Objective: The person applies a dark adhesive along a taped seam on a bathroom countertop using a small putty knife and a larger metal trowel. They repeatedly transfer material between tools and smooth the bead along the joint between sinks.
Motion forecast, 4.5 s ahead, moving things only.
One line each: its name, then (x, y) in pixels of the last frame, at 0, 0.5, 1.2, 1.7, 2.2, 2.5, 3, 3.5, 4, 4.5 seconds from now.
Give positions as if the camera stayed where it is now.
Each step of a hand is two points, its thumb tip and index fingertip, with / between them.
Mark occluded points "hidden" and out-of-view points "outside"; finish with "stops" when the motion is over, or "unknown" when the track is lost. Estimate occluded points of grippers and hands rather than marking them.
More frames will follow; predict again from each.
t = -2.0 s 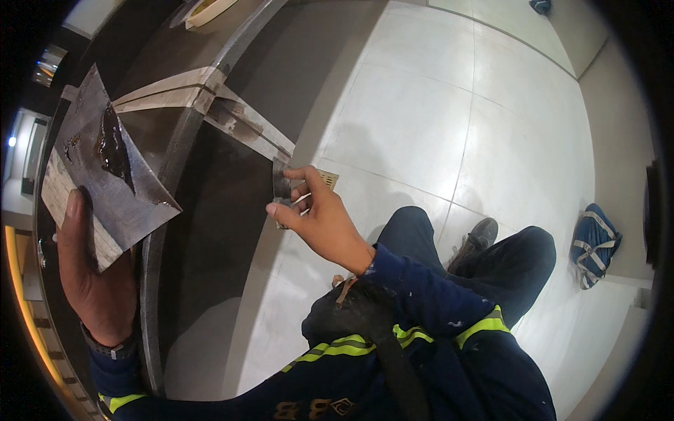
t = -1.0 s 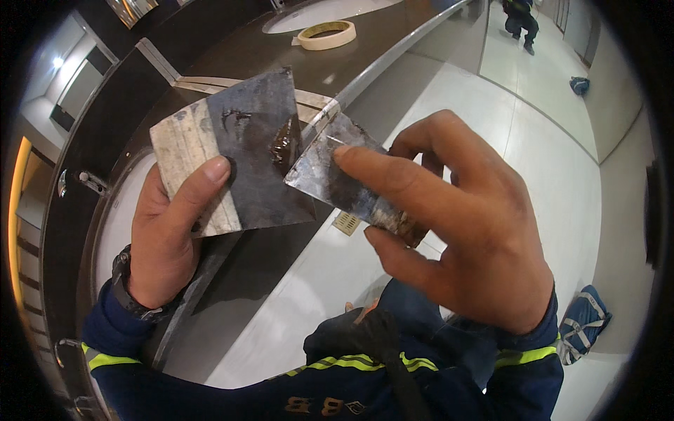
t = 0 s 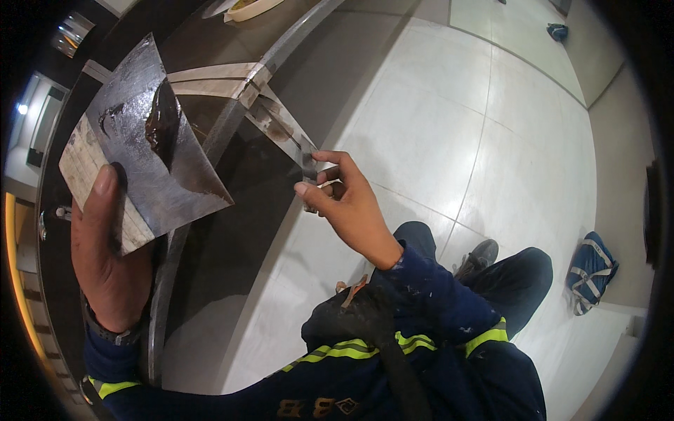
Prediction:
wide metal trowel with taped handle: (137, 151) (130, 152) (141, 148) (154, 146) (163, 146) (163, 157) (156, 159) (146, 139) (139, 139) (143, 158)
small metal putty knife: (309, 171) (298, 172) (346, 171) (335, 167) (330, 164) (324, 159) (321, 139) (369, 121) (231, 159) (268, 119)
left hand: (151, 226)/(111, 165) (138, 224)/(103, 171) (136, 219)/(112, 165) (142, 223)/(120, 167) (113, 174)/(142, 144) (113, 181)/(146, 149) (111, 173)/(152, 135) (105, 152)/(149, 123) (102, 150)/(147, 115) (101, 168)/(146, 126)
right hand: (298, 190)/(315, 162) (289, 200)/(309, 168) (358, 176)/(352, 175) (346, 167)/(343, 172) (335, 159)/(333, 165) (328, 149)/(327, 158) (316, 126)/(316, 136) (391, 116)/(369, 113) (269, 215)/(212, 154) (315, 157)/(276, 94)

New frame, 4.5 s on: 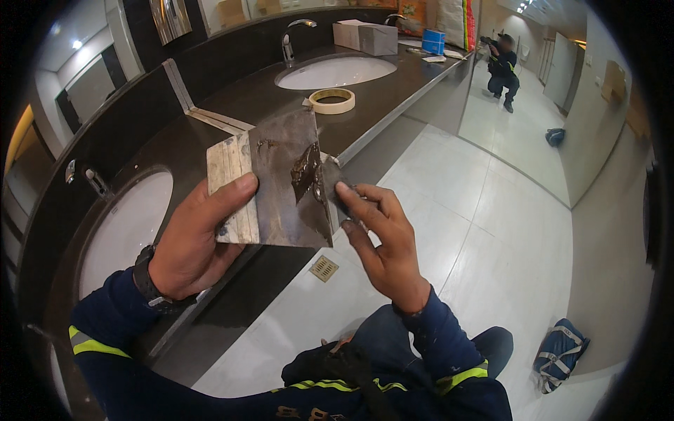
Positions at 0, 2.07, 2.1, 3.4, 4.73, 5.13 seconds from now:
wide metal trowel with taped handle: (271, 184) (214, 181) (214, 181) (193, 154) hidden hidden
small metal putty knife: (337, 195) (342, 198) (343, 199) (367, 208) (358, 193) (352, 209)
left hand: (246, 174)/(271, 166) (209, 183)/(223, 161) (208, 182)/(224, 159) (185, 163)/(210, 137) unknown
right hand: (354, 224)/(349, 183) (347, 223)/(348, 202) (348, 225)/(348, 204) (367, 230)/(365, 209) (364, 215)/(357, 201) (343, 224)/(354, 200)

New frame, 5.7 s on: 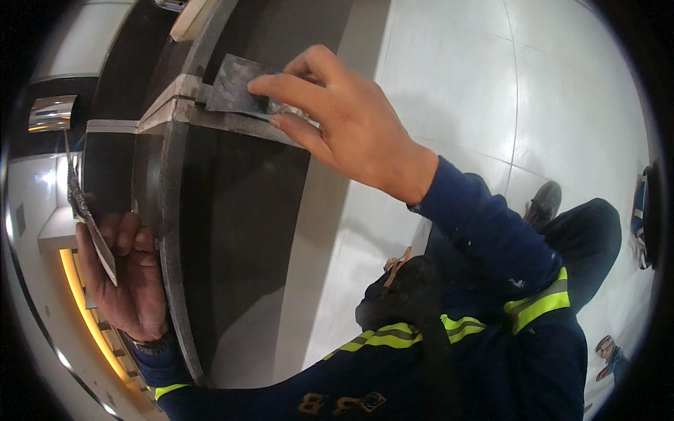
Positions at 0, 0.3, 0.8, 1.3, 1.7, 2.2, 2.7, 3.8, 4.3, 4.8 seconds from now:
wide metal trowel with taped handle: (84, 216) (86, 220) (84, 220) (83, 219) (83, 239) (94, 227) (129, 182) (188, 185) hidden hidden
small metal putty knife: (247, 89) (246, 86) (238, 93) (240, 99) (245, 108) (324, 132) (415, 30) (587, 106) hidden hidden
left hand: (83, 233)/(91, 197) (81, 232)/(94, 185) (79, 234)/(89, 187) (79, 230)/(90, 185) (85, 239)/(95, 192) (92, 247)/(98, 195) (112, 212)/(122, 184) (195, 222)/(185, 202) unknown
right hand: (287, 118)/(272, 91) (279, 121)/(265, 94) (280, 115)/(271, 110) (284, 116)/(281, 110) (309, 127)/(288, 113) (359, 149)/(350, 137) (442, 49)/(426, 28) (606, 98)/(581, 100) unknown

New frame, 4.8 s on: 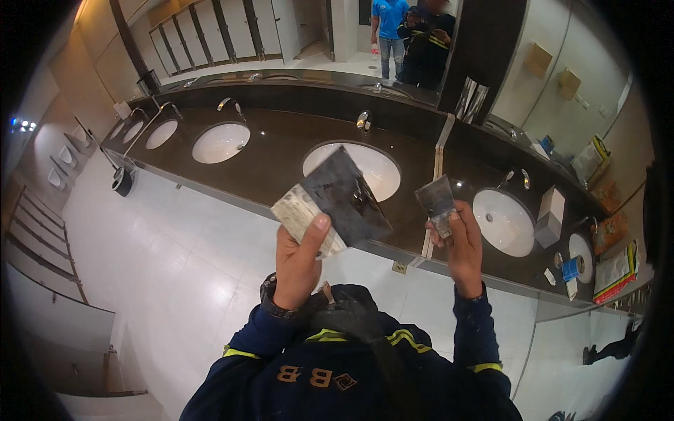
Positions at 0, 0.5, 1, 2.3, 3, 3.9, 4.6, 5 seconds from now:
wide metal trowel with taped handle: (333, 204) (396, 231) (383, 202) (350, 108) (340, 100) (339, 116) stops
small metal putty knife: (439, 205) (433, 236) (425, 204) (402, 120) (423, 149) (432, 149) (433, 146) (433, 138)
left hand: (321, 220)/(326, 194) (390, 249)/(397, 237) (365, 205)/(373, 195) (343, 103)/(352, 104) (335, 94)/(341, 97) (335, 108)/(339, 112) stops
right hand: (439, 219)/(432, 209) (447, 236)/(441, 236) (436, 222)/(430, 198) (408, 126)/(404, 119) (424, 150)/(425, 147) (427, 147)/(433, 151) (427, 143)/(431, 147) (426, 136)/(431, 141)

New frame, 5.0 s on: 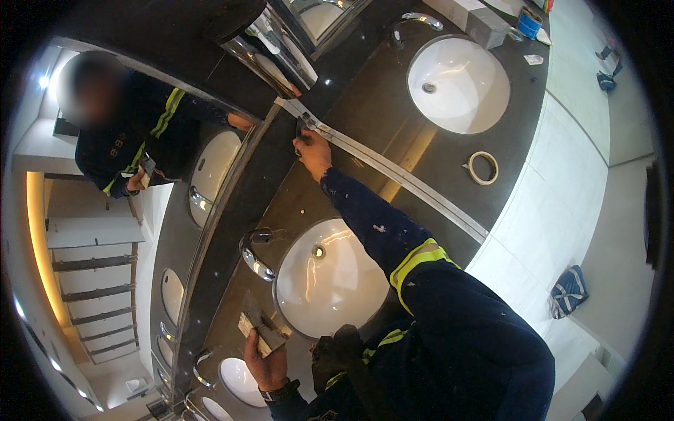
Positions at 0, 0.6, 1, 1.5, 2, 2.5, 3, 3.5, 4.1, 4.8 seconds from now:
wide metal trowel with taped handle: (261, 324) (265, 325) (267, 326) (267, 326) (268, 328) (270, 330) (269, 320) (282, 250) (271, 262) (245, 297)
small metal putty knife: (301, 128) (301, 127) (324, 133) (322, 131) (318, 127) (314, 122) (321, 141) (318, 240) (313, 238) (321, 142)
left hand: (250, 333)/(253, 319) (254, 334)/(257, 322) (255, 335)/(260, 323) (255, 334)/(259, 325) (255, 336)/(260, 324) (258, 338)/(261, 324) (261, 328)/(261, 312) (269, 265)/(272, 244) (262, 272)/(265, 258) (236, 307)/(236, 291)
right hand: (297, 139)/(304, 131) (303, 133)/(305, 130) (333, 127)/(331, 130) (327, 127)/(325, 129) (323, 126)/(323, 125) (316, 120)/(316, 119) (328, 140)/(322, 144) (330, 255)/(307, 232) (364, 230)/(324, 232) (316, 150)/(323, 143)

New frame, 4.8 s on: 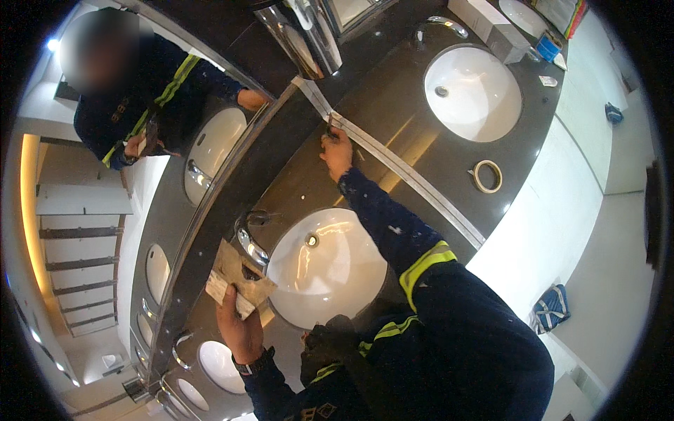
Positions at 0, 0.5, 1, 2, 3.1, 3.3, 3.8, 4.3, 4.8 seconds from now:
wide metal trowel with taped handle: (239, 279) (240, 287) (239, 289) (242, 296) (241, 299) (240, 298) (245, 294) (241, 301) hidden
small metal putty knife: (330, 128) (326, 114) (329, 113) (333, 121) (329, 106) (349, 106) (340, 107) (325, 100) (329, 109)
left hand: (228, 289)/(229, 271) (227, 296)/(230, 280) (228, 299)/(229, 283) (232, 306)/(235, 294) (230, 309)/(232, 293) (230, 309)/(232, 292) (234, 305)/(237, 288) (231, 313)/(232, 296) unknown
right hand: (324, 136)/(331, 130) (319, 124)/(328, 119) (318, 123)/(325, 118) (342, 118)/(341, 122) (340, 104)/(336, 106) (352, 109)/(348, 111) (346, 109)/(346, 109) (334, 97)/(330, 97) (336, 116)/(334, 110)

